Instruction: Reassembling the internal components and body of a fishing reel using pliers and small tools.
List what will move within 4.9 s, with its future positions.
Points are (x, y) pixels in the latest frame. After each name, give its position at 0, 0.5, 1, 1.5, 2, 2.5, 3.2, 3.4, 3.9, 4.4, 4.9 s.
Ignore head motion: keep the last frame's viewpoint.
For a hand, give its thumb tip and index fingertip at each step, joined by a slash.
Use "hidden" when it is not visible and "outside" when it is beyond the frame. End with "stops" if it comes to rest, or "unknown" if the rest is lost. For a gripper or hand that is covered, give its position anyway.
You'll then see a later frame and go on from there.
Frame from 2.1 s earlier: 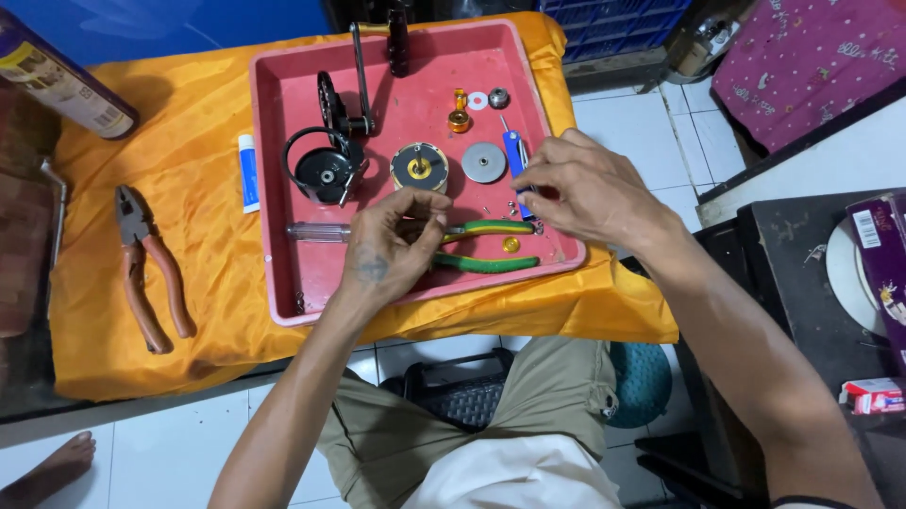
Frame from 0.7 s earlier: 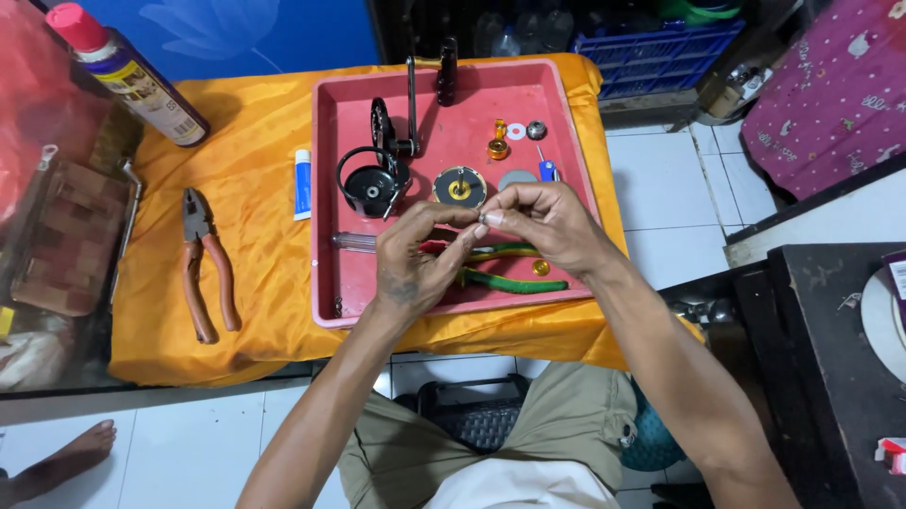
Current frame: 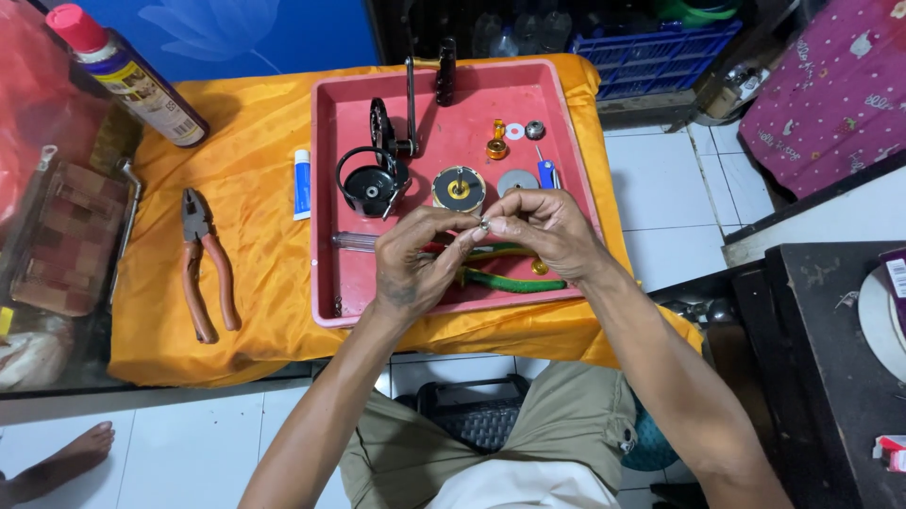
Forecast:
left hand: (481, 228)/(479, 219) (481, 227)/(478, 216) (483, 227)/(481, 217) (481, 226)/(478, 216) (482, 227)/(479, 217) (482, 228)/(484, 215) (475, 222)/(474, 218) (474, 224)/(471, 216) (468, 222)/(469, 220) stops

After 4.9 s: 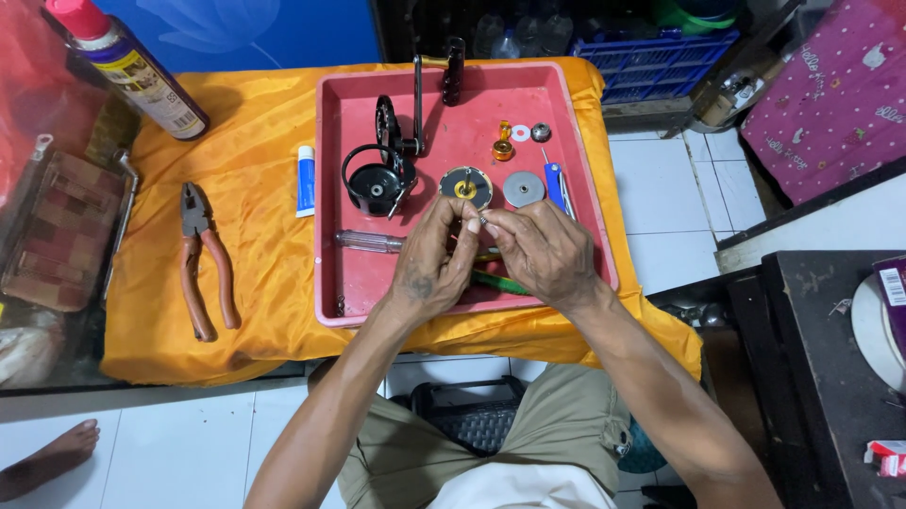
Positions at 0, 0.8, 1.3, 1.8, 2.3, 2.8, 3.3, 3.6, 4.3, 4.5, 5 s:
left hand: (474, 220)/(476, 220) (471, 223)/(475, 226) (482, 230)/(480, 226) (485, 236)/(482, 232) (493, 235)/(489, 226) (476, 225)/(478, 219) (478, 228)/(479, 223) (481, 232)/(478, 228) (477, 223)/(485, 217) stops

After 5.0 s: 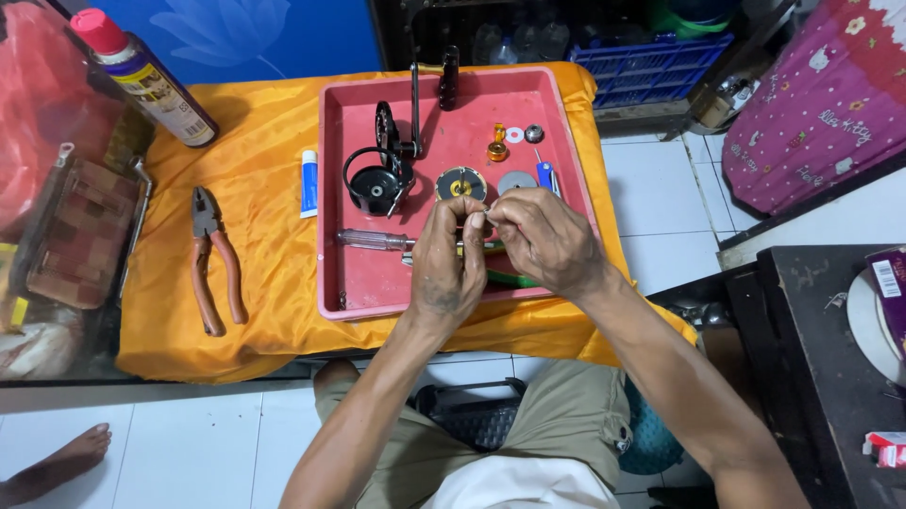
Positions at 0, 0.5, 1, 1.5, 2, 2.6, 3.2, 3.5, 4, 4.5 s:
small metal reel part: (487, 213) (488, 214) (489, 214) (491, 214) (492, 229) (487, 235) (490, 225) (486, 228) hidden hidden
left hand: (472, 215)/(483, 213) (474, 217)/(486, 214) (477, 215)/(490, 217) (477, 221)/(483, 213) (486, 232)/(490, 214) (486, 236)/(491, 231) (491, 228)/(499, 225) (487, 229)/(492, 224) (483, 245)/(484, 244) (491, 275)/(483, 279)
right hand: (498, 215)/(490, 213) (499, 223)/(485, 210) (498, 220)/(484, 212) (492, 222)/(493, 217) (492, 231)/(495, 226) (497, 233)/(495, 230) (499, 229)/(495, 230) (496, 235)/(490, 237) (495, 252)/(489, 245) (513, 277)/(495, 272)

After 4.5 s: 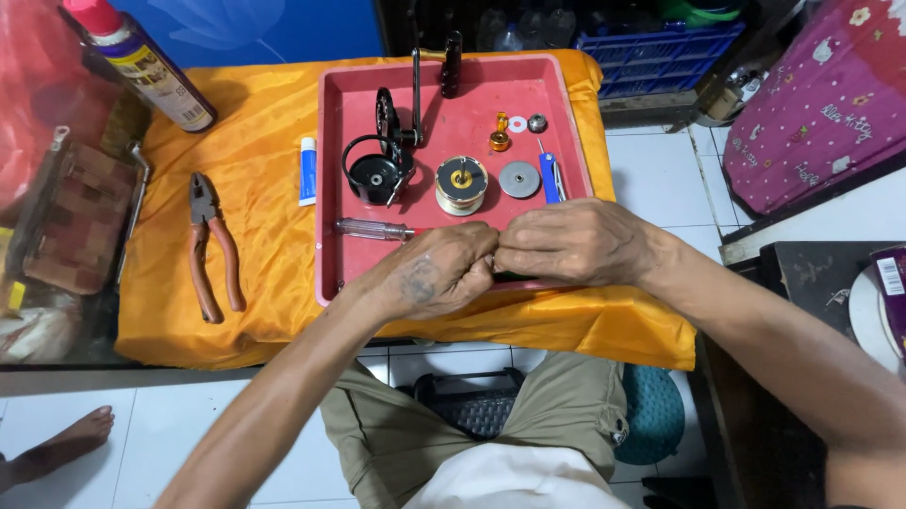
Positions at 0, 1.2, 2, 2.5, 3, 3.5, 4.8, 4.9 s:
small metal reel part: hidden hidden hidden hidden (484, 220) (482, 224) (447, 227) (436, 226)
left hand: (491, 263)/(483, 268) (489, 236)/(479, 244) (482, 231)/(469, 234) (480, 233)/(467, 237) (478, 230)/(478, 227) (481, 235)/(466, 238) (442, 229)/(447, 238) (429, 230)/(435, 239)
right hand: (513, 266)/(495, 260) (511, 252)/(489, 241) (494, 224)/(484, 214) (489, 227)/(481, 217) (489, 226)/(488, 219) (490, 228)/(485, 226) (486, 231)/(471, 225) (487, 231)/(476, 222)

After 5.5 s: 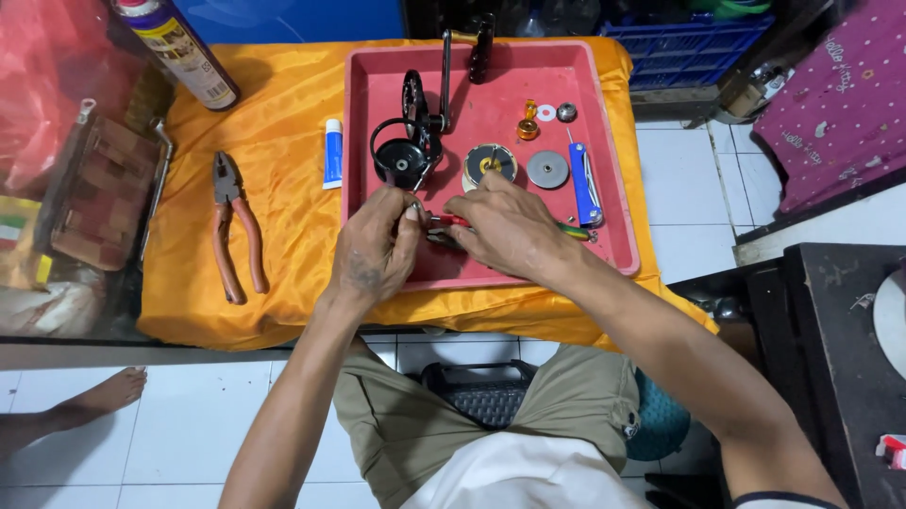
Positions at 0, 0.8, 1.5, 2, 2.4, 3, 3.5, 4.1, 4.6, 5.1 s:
small metal reel part: (415, 205) (401, 178) (468, 178) (470, 166) (448, 159) (434, 152) (456, 162) (474, 166) (483, 169) (486, 180)
screwdriver shaft with red collar: (453, 221) (453, 214) (493, 227) (509, 212) (546, 186) (562, 223) (555, 187) (520, 205) (522, 213) (541, 213)
clear screwdriver handle: (422, 219) (416, 212) hidden hidden (466, 206) (454, 202) (467, 225) (484, 223) (495, 227) hidden
left hand: (411, 208)/(420, 220) (400, 189)/(408, 194) (465, 193)/(466, 190) (466, 173)/(481, 181) (446, 167)/(459, 174) (433, 158)/(456, 170) (451, 169)/(471, 180) (470, 172)/(490, 183) (481, 177)/(497, 183) (479, 181)/(505, 184)
right hand: (454, 235)/(457, 224) (467, 223)/(447, 199) (483, 238)/(476, 203) (490, 231)/(483, 198) (538, 193)/(523, 168) (589, 215)/(526, 194) (557, 191)/(518, 192) (501, 215)/(493, 190) (505, 218)/(508, 195) (543, 220)/(523, 192)

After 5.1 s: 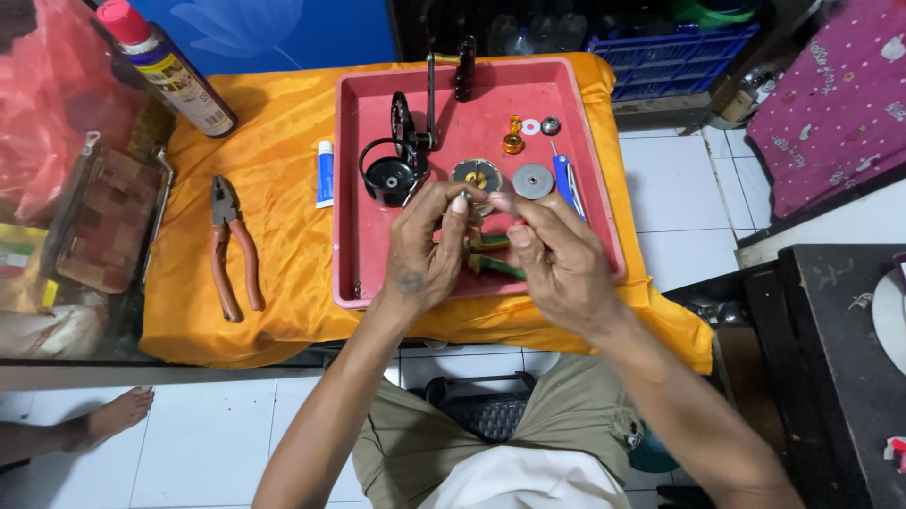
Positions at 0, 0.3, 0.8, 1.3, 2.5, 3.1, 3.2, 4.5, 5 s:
small metal reel part: (464, 195) (456, 205) (475, 221) (476, 233) hidden hidden hidden hidden hidden
screwdriver shaft with red collar: (517, 225) (516, 226) (522, 230) (517, 238) (489, 192) (491, 204) (491, 205) (493, 214) (488, 222)
left hand: (457, 197)/(482, 198) (454, 205)/(480, 199) (471, 224)/(488, 213) (503, 245)/(514, 230) (466, 201)/(497, 187) (481, 215)/(467, 225) (482, 215)/(466, 225) (489, 221)/(461, 226) (485, 225)/(455, 232)
right hand: (519, 232)/(499, 205) (543, 240)/(522, 219) (559, 248)/(529, 227) (549, 255)/(523, 232) (480, 216)/(479, 189) (493, 214)/(486, 205) (491, 214)/(485, 207) (499, 214)/(490, 202) (496, 223)/(493, 214)

